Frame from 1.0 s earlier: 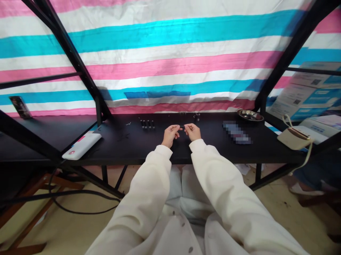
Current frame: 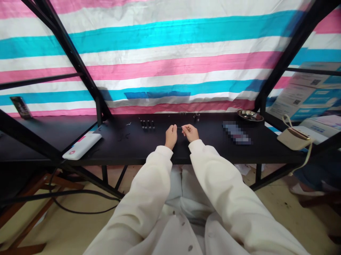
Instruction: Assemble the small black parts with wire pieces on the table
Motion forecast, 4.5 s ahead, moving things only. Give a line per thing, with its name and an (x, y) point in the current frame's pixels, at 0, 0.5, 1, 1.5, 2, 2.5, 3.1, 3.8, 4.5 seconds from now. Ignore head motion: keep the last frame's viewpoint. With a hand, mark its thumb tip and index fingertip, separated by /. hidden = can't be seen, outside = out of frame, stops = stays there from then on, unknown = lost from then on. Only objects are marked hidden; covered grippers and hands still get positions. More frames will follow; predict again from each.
small black part with silver tip: (179, 127) (178, 127) (177, 131) (181, 125) (179, 127) (192, 122) (195, 118) stops
left hand: (176, 125)/(175, 132) (175, 124)/(173, 133) (174, 124)/(171, 133) (179, 126)/(173, 133) (174, 123)/(175, 132) (174, 126)/(176, 134) (180, 129)/(180, 138) stops
right hand: (182, 126)/(183, 128) (181, 128)/(182, 129) (179, 133)/(178, 132) (181, 129)/(181, 129) (177, 132)/(179, 132) (190, 124)/(192, 125) (195, 120)/(197, 121) (195, 121)/(196, 121) (197, 122)/(199, 123)

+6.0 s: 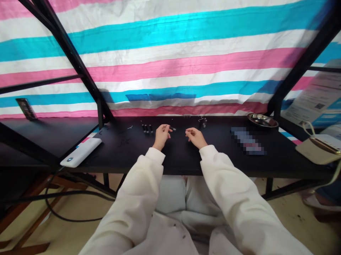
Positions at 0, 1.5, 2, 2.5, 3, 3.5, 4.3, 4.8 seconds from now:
small black part with silver tip: (172, 129) (181, 133) (186, 134) (202, 126) (201, 125) (204, 126) stops
small black part with silver tip: (150, 128) (150, 128) (150, 128) (150, 128) (150, 128) (150, 128) (150, 128) (160, 129)
left hand: (168, 126)/(169, 127) (185, 136)/(182, 136) (185, 135)/(181, 132) (180, 135)/(180, 135) (180, 135)/(180, 136) (180, 136)/(181, 137) (167, 133)/(166, 128) (152, 130)/(149, 123)
right hand: (185, 132)/(186, 132) (184, 136)/(183, 135) (185, 136)/(186, 136) (201, 128)/(202, 128) (201, 127)/(202, 127) (203, 129)/(204, 130) (204, 135)/(205, 135) (188, 132)/(187, 136)

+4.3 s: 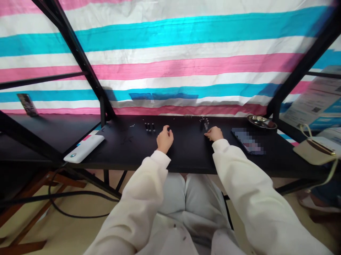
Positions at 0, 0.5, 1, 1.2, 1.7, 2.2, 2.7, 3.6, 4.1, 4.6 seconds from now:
small black part with silver tip: (153, 127) (163, 128) (174, 129) (185, 132) (186, 135) (185, 135) (185, 135) (184, 134) (181, 136) (184, 137)
left hand: (170, 131)/(169, 127) (155, 128)/(152, 121) (172, 125)/(173, 126) (184, 129)/(184, 129) (185, 133)/(185, 134) (181, 132)/(182, 139) (181, 132)/(182, 139) (177, 132)/(180, 138) (174, 132)/(176, 137) (181, 132)/(181, 136)
right hand: (205, 134)/(207, 134) (190, 130)/(190, 135) (190, 129)/(189, 131) (189, 128)/(188, 130) (191, 132)/(191, 134) (190, 132)/(189, 134) (190, 133)/(189, 134) (188, 135)/(187, 134) (186, 138)/(183, 138) (187, 138)/(184, 137)

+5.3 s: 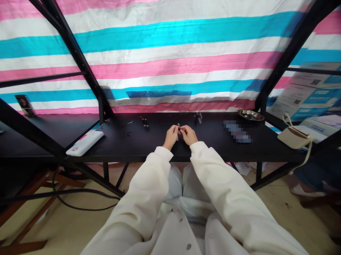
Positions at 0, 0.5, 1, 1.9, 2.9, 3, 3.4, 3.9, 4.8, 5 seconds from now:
small black part with silver tip: (178, 127) (181, 128) (198, 121) (198, 121) (201, 123) (201, 123) (200, 121) hidden hidden hidden
small black part with silver tip: (147, 123) (147, 123) (147, 123) (147, 123) (147, 123) (147, 123) (147, 123) (158, 124) (181, 125) (182, 128)
left hand: (178, 127)/(180, 130) (179, 127)/(178, 130) (177, 128)/(178, 131) (177, 128)/(178, 131) (178, 129)/(178, 131) (178, 129)/(179, 131) (159, 126)/(153, 120) (147, 124)/(145, 118) (178, 125)/(177, 125) (180, 126)/(179, 126)
right hand: (182, 130)/(180, 130) (180, 132)/(180, 132) (198, 123)/(198, 123) (197, 123)/(198, 123) (200, 126)/(202, 126) (200, 127)/(202, 126) (189, 125)/(188, 126) (187, 128)/(186, 129) stops

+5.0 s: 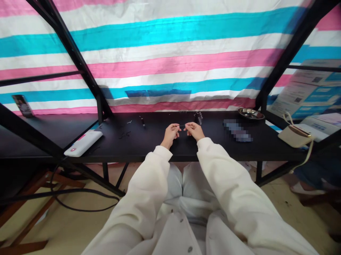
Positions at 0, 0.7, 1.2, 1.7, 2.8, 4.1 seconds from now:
small black part with silver tip: (182, 127) (182, 126) (182, 127) (182, 129) (198, 122) (201, 119)
left hand: (180, 125)/(178, 125) (179, 124)/(178, 126) (175, 123)/(173, 125) (182, 126)/(180, 128) (177, 125)/(177, 126) (168, 124)/(167, 120)
right hand: (185, 125)/(186, 125) (187, 124)/(188, 125) (187, 129)/(186, 129) (183, 131)/(183, 132) (197, 125)/(197, 125) (189, 123)/(190, 127)

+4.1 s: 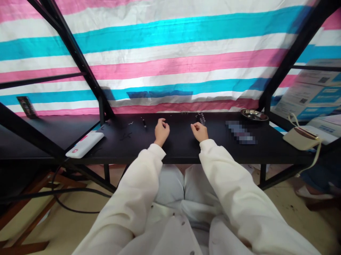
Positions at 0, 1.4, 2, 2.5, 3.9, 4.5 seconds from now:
small black part with silver tip: (144, 123) (176, 121) (181, 130) stops
left hand: (170, 126)/(169, 122) (174, 123)/(171, 121) (183, 131)/(179, 128) (180, 130)/(180, 130) (179, 128)/(179, 133) (175, 126)/(174, 129)
right hand: (191, 125)/(192, 129) (187, 126)/(188, 126) (187, 129)/(187, 129) (187, 128)/(188, 129) (185, 131)/(185, 131) (187, 132)/(186, 131)

